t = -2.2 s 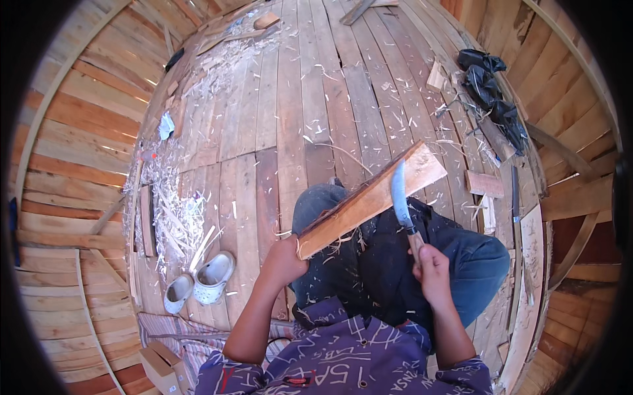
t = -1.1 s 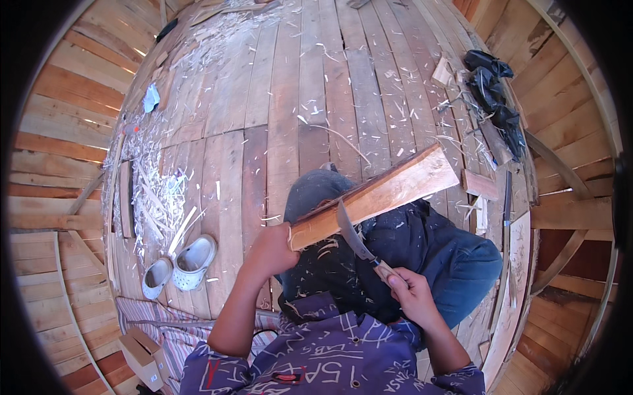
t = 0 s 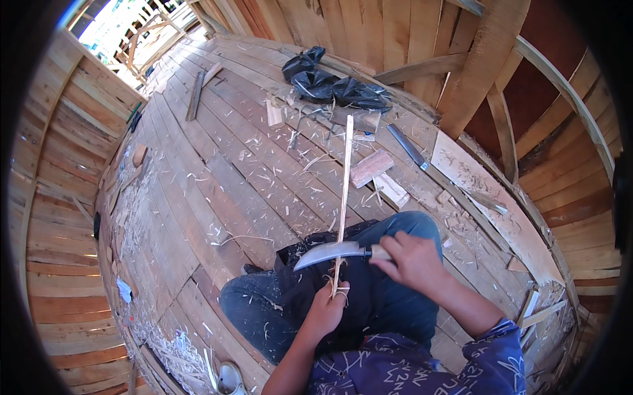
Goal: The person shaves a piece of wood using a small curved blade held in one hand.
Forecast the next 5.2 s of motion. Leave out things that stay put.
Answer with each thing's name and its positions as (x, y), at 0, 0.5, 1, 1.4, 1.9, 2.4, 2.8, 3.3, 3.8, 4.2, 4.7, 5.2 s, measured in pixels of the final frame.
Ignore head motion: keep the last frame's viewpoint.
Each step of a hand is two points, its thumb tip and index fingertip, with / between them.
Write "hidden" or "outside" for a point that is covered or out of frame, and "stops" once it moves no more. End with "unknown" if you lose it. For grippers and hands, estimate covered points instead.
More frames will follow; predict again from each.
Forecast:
tapered wooden board: (343, 202) (361, 207) (365, 216) (372, 236) (371, 222) (384, 234) (377, 224) (327, 236) (253, 277) (268, 273) stops
curved knife with wooden handle: (343, 251) (373, 221) (373, 226) (360, 234) (434, 180) (454, 181) (458, 206) (400, 171) (272, 287) (276, 279) (274, 291) (310, 182)
left hand: (346, 284)/(345, 290) (350, 291)/(349, 296) (341, 314)/(339, 310) (341, 326)/(342, 320) (335, 319)/(336, 297) (341, 322)/(336, 306) (333, 308)/(324, 297) (302, 320)/(292, 307) (267, 349)/(259, 339) (276, 347)/(266, 334) stops
right hand: (377, 261)/(389, 249) (397, 236)/(414, 224) (400, 246)/(415, 233) (388, 257)/(402, 242) (436, 232)/(449, 224) (455, 215)/(461, 221) (454, 232)/(447, 240) (406, 209)/(416, 200) (296, 297)/(306, 284) (293, 276)/(308, 262) (296, 299)/(306, 284) (317, 197)/(333, 196)

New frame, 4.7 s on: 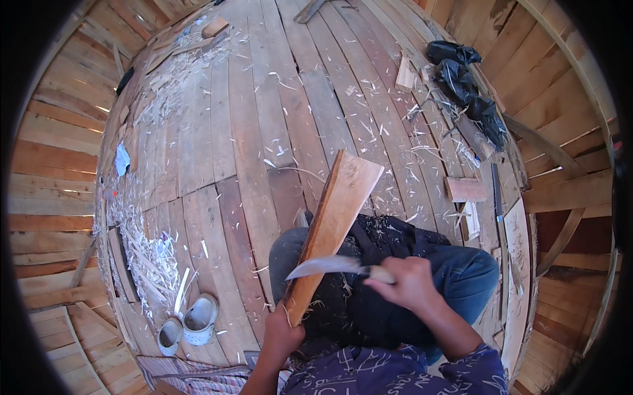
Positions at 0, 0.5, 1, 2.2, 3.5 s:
tapered wooden board: (329, 232) (328, 228) (326, 226) (340, 229) (352, 245)
curved knife with wooden handle: (342, 265) (441, 177) (377, 192) (398, 241) (390, 267)
left hand: (298, 321)/(290, 300) (298, 319)/(288, 299) (298, 314)/(289, 300) (293, 314)/(284, 303) (281, 310)/(276, 289)
right hand: (367, 285)/(384, 274) (443, 197)/(450, 203) (396, 215)/(413, 214) (410, 267)/(421, 256) (408, 293)/(411, 272)

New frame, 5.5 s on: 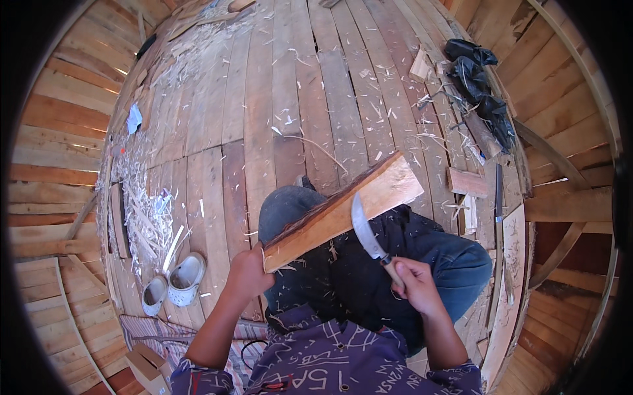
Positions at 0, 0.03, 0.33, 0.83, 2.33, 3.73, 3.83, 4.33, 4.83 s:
tapered wooden board: (343, 212) (343, 212) (344, 214) (341, 211) (330, 197) (310, 194) (308, 189) (319, 187) (318, 191)
curved knife with wooden handle: (373, 246) (381, 242) (374, 241) (393, 220) (359, 233) (382, 218) (377, 218) (345, 226) (384, 204)
left hand: (267, 271)/(264, 252) (267, 271)/(264, 252) (266, 271)/(264, 250) (267, 271)/(263, 253) (275, 264)/(270, 250) (283, 263)/(272, 250) (283, 263)/(273, 252) (279, 261)/(270, 249) (270, 260)/(271, 246)
right hand: (401, 262)/(388, 263) (406, 260)/(393, 259) (392, 266)/(389, 255) (412, 243)/(395, 243) (387, 255)/(388, 240) (393, 254)/(397, 239) (384, 253)/(392, 237) (359, 256)/(364, 241) (389, 237)/(397, 230)

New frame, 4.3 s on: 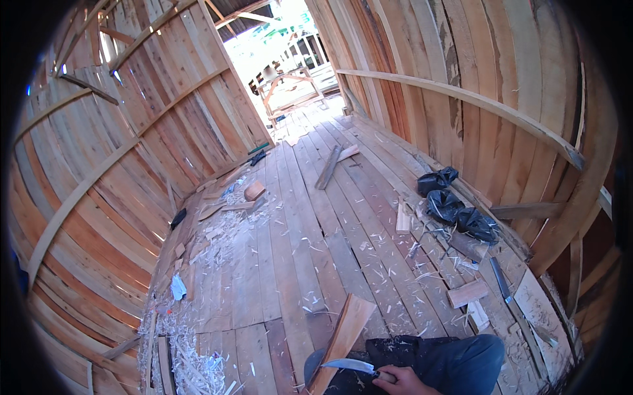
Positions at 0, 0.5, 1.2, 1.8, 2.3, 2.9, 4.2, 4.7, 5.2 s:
curved knife with wooden handle: (359, 366) (386, 345) (428, 309) (390, 336) (353, 376) (359, 379) (440, 311) (359, 378) (354, 377)
right hand: (373, 382)/(376, 373) (396, 364)/(402, 358) (421, 335)/(427, 337) (407, 351)/(412, 350) (372, 385)/(380, 380) outside/(374, 392) (427, 336)/(430, 345) (373, 385)/(382, 392) (370, 385)/(380, 392)

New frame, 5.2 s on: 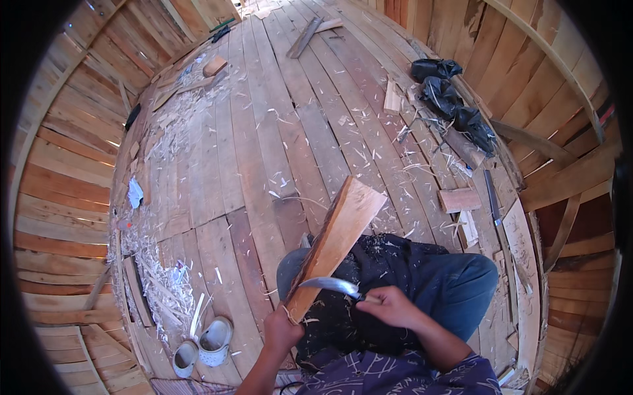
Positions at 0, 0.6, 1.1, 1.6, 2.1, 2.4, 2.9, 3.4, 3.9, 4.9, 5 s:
tapered wooden board: (333, 245) (336, 247) (340, 248) (337, 248) (338, 246) (335, 250) (365, 267) (367, 269) (365, 271) (367, 266) (366, 265)
curved knife with wooden handle: (343, 286) (348, 285) (341, 299) (383, 263) (488, 211) (376, 277) (361, 295) (347, 311) (394, 281) (374, 280) (372, 280)
left hand: (298, 321)/(290, 303) (296, 321)/(291, 303) (297, 321)/(291, 303) (295, 322)/(289, 303) (294, 321)/(290, 303) (286, 329)/(294, 314) (304, 333)/(303, 329) (303, 333)/(304, 328) (304, 335)/(301, 331) (303, 329)/(297, 331) (302, 329)/(296, 331)
right hand: (363, 299)/(373, 308) (363, 304)/(375, 305) (362, 315)/(375, 317) (392, 287)/(404, 299) (464, 233)/(459, 255) (380, 305)/(393, 315) (375, 315)/(386, 321) (365, 331)/(377, 333) (399, 312)/(409, 316) (379, 309)/(389, 312) (378, 312)/(388, 317)

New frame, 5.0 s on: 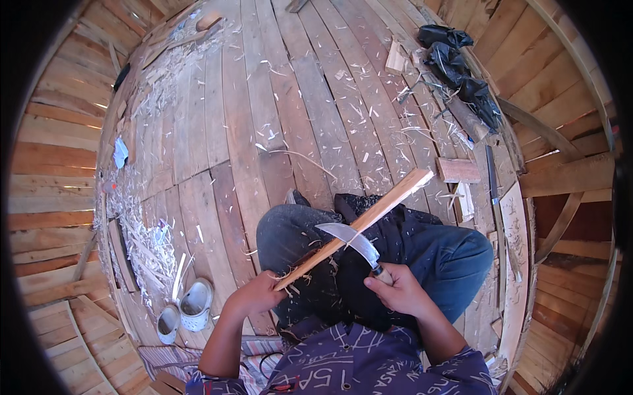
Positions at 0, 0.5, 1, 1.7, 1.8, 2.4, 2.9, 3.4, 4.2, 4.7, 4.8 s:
tapered wooden board: (355, 228) (355, 231) (354, 229) (350, 229) (350, 228) (347, 228) (354, 237) (343, 223) (344, 241) (315, 206) (312, 207)
curved knife with wooden handle: (361, 245) (336, 257) (486, 206) (521, 206) (452, 216) (508, 206) (473, 200) (389, 224) (343, 256) (326, 246) (332, 238)
left hand: (283, 294)/(277, 296) (285, 296)/(280, 292) (281, 294)/(277, 291) (278, 295)/(283, 289) (278, 296)/(283, 291) (272, 295)/(274, 291) (274, 295)/(273, 292) (275, 292)/(272, 292) (281, 303)/(272, 295) (272, 288)/(272, 274) (270, 288)/(272, 277)
right hand: (366, 281)/(375, 288) (345, 285)/(358, 290) (460, 231)/(455, 249) (496, 222)/(487, 240) (440, 251)/(444, 268) (483, 223)/(480, 246) (454, 221)/(449, 241) (397, 251)/(401, 258) (352, 291)/(361, 281) (345, 268)/(353, 258) (352, 257)/(365, 250)

